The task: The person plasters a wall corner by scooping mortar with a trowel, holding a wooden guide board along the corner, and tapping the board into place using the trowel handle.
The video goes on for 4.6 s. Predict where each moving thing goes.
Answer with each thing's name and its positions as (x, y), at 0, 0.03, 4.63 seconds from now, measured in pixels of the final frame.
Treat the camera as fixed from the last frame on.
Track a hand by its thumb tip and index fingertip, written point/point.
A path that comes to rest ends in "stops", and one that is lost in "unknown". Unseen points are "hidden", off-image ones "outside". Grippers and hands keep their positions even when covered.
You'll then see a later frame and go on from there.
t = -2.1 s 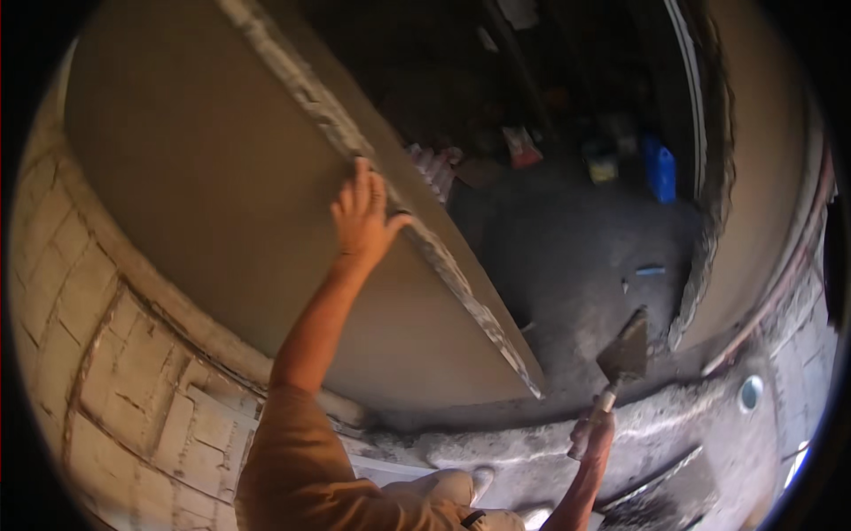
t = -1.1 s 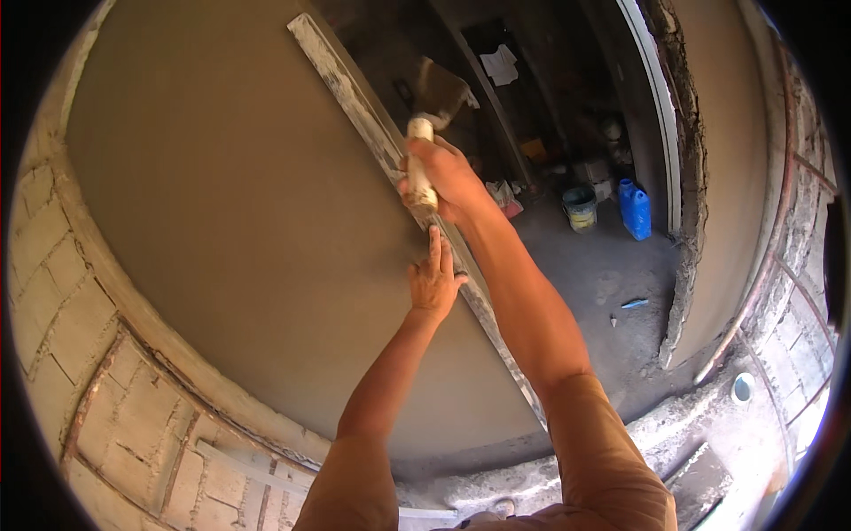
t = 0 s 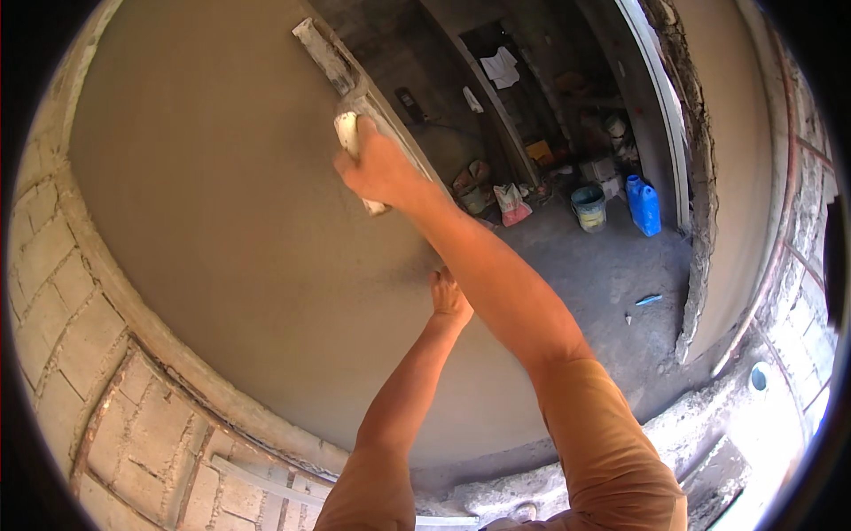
steel trowel with pale wooden handle: (350, 109) (351, 112) (679, 449)
long mortar-stained guide board: (406, 166) (405, 166) (506, 304)
left hand: (478, 274)/(476, 264) (476, 274)/(474, 264) (469, 276)/(446, 239)
right hand: (346, 154)/(365, 137) (349, 157)/(368, 141) (665, 461)/(660, 460)

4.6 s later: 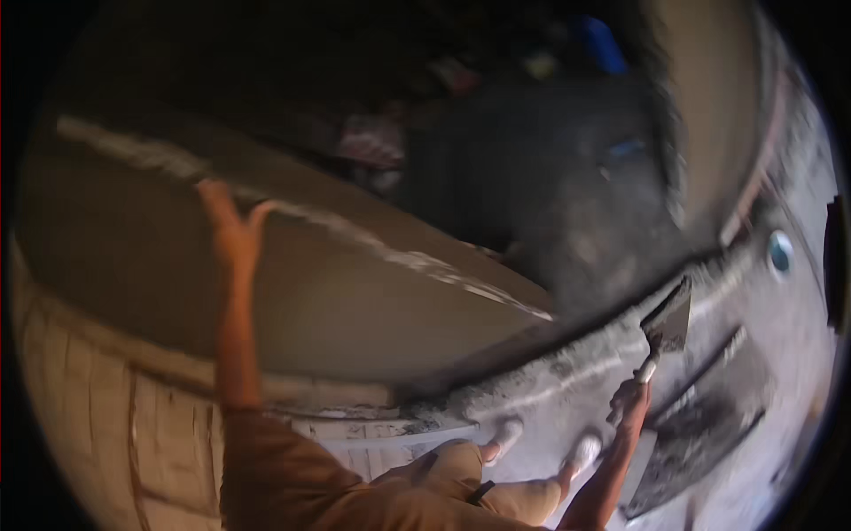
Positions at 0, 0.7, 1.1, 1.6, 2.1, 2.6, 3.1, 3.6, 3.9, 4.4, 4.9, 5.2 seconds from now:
steel trowel with pale wooden handle: (656, 350) (83, 143) (74, 171) (76, 176) (44, 178) (67, 180) (72, 163) (47, 179) hidden hidden (97, 154) (110, 193)
long mortar-stained guide board: (306, 215) (181, 185) (160, 146) (191, 191) (132, 144) (127, 143) (190, 174) (193, 169) (194, 167) (193, 174) (199, 172) (204, 182)
left hand: (237, 213)/(190, 195) (243, 222)/(198, 200) (255, 214)/(229, 196) (249, 214)/(217, 197) (237, 206)/(219, 192) (255, 216)/(228, 194) (248, 215)/(204, 189) (251, 208)/(203, 184) (253, 208)/(206, 184) (249, 210)/(202, 186) (253, 206)/(207, 183) (239, 202)/(206, 190)
right hand: (635, 370)/(629, 365) (88, 183)/(103, 172) (92, 209)/(97, 181) (92, 216)/(102, 191) (54, 221)/(63, 181) (85, 228)/(93, 197) (80, 194)/(101, 185) (46, 188)/(60, 178) unknown

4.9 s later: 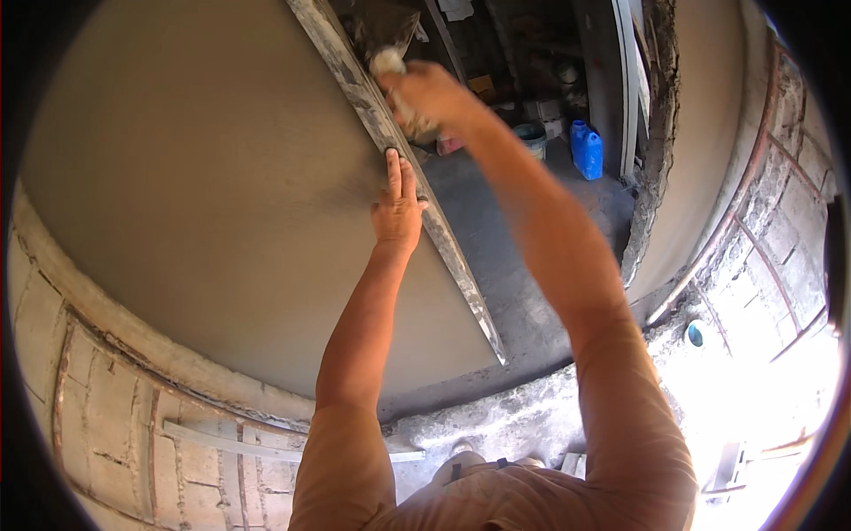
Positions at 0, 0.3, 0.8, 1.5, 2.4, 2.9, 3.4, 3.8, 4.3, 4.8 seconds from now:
steel trowel with pale wooden handle: (387, 56) (350, 96) (445, 138) (357, 44) (327, 34) (373, 88) (416, 97) (359, 5) hidden hidden
long mortar-stained guide board: (392, 146) (396, 158) (389, 151) (395, 149) (364, 114) (343, 110) (390, 144) stops
left hand: (424, 204)/(404, 162) (419, 194)/(397, 166) (416, 202)/(397, 159) (420, 206)/(401, 163) (407, 207)/(388, 176) (421, 205)/(387, 167) (419, 206)/(400, 163) (424, 203)/(407, 161) stops
right hand: (378, 77)/(389, 88) (346, 153)/(364, 133) (437, 191)/(438, 179) (352, 56)/(356, 77) (309, 82)/(331, 71) (369, 159)/(381, 134) (429, 95)/(428, 118) outside/(368, 10) outside outside

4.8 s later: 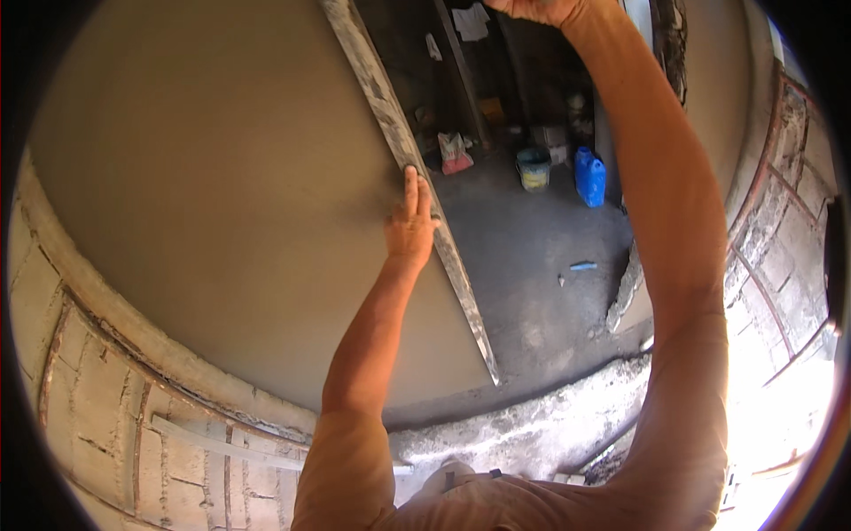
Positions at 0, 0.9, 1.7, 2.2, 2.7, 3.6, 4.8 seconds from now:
steel trowel with pale wooden handle: hidden (384, 143) (476, 187) (466, 143) (483, 86) (449, 190) (448, 233)
long mortar-stained guide board: (408, 159) (412, 171) (403, 164) (407, 168) (405, 170) (384, 178) (399, 187)
left hand: (435, 221)/(422, 179) (426, 222)/(408, 186) (429, 221)/(418, 183) (430, 221)/(418, 183) (430, 225)/(417, 184) (408, 229)/(400, 192) (415, 226)/(408, 190)
right hand: outside (360, 205)/(391, 172) (483, 228)/(475, 224) (488, 140)/(473, 160) (517, 91)/(495, 110) (454, 237)/(447, 223) (444, 277)/(455, 253)

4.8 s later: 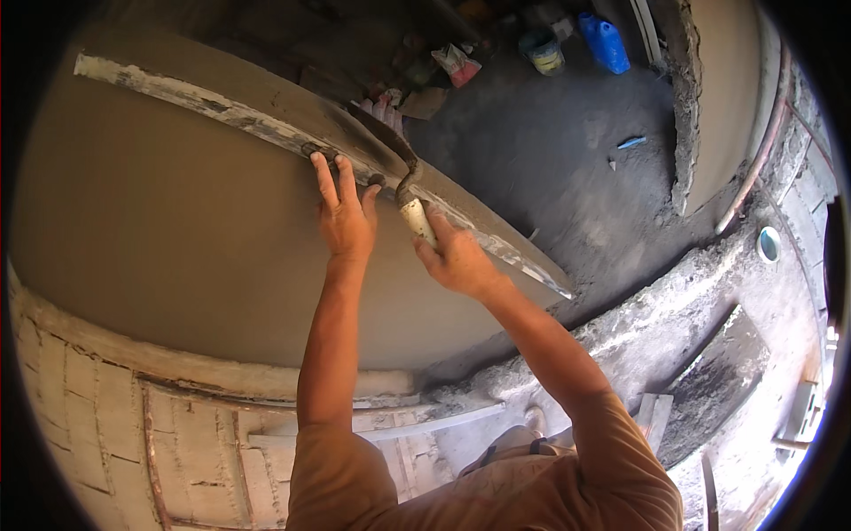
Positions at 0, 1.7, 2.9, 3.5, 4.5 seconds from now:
steel trowel with pale wooden handle: (407, 183) (342, 137) (347, 59) (494, 204) (394, 201)
long mortar-stained guide board: (332, 157) (342, 138) (338, 147) (348, 170) (332, 158)
left hand: (375, 188)/(341, 157) (385, 179)/(358, 151) (379, 181)/(349, 152) (371, 188)/(334, 158) (375, 186)/(339, 154)
right hand: (418, 240)/(428, 203) (349, 131)/(362, 150) (410, 70)/(401, 111) (508, 248)/(495, 239) (403, 272)/(415, 227)

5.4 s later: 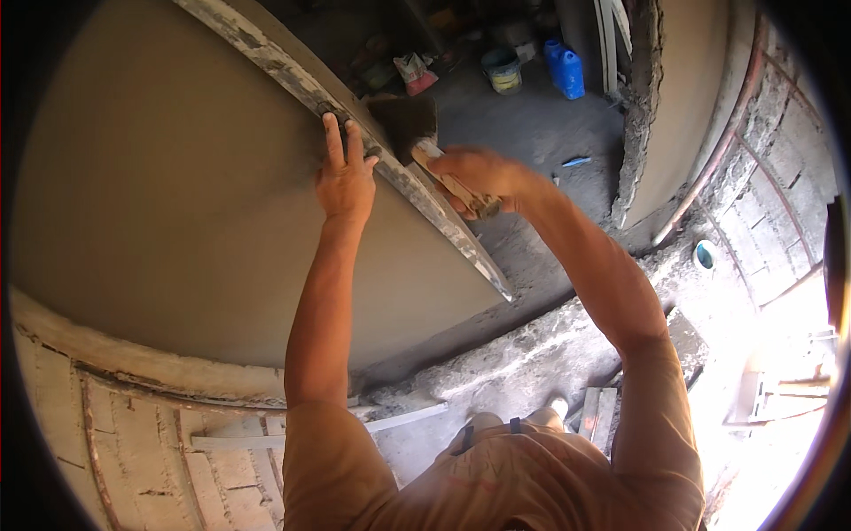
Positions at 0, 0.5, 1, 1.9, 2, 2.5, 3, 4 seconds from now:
steel trowel with pale wooden handle: (420, 146) (389, 128) (528, 202) (434, 206) (421, 209) (410, 240) (486, 231) (441, 170)
long mortar-stained guide board: (346, 122) (341, 121) (352, 142) (364, 163) (362, 164) (356, 157) (365, 152) (372, 148)
left hand: (371, 158)/(350, 125) (372, 157)/(353, 125) (365, 160)/(338, 125) (376, 174)/(323, 132) (375, 174)/(325, 132) (369, 173)/(328, 129) (386, 165)/(344, 125) (388, 164)/(356, 124)
right hand: (432, 168)/(432, 182) (408, 160)/(409, 169) (544, 237)/(523, 237) (444, 252)/(448, 232) (433, 255)/(438, 234) (427, 293)/(432, 266) (492, 236)/(495, 253) (450, 176)/(457, 200)

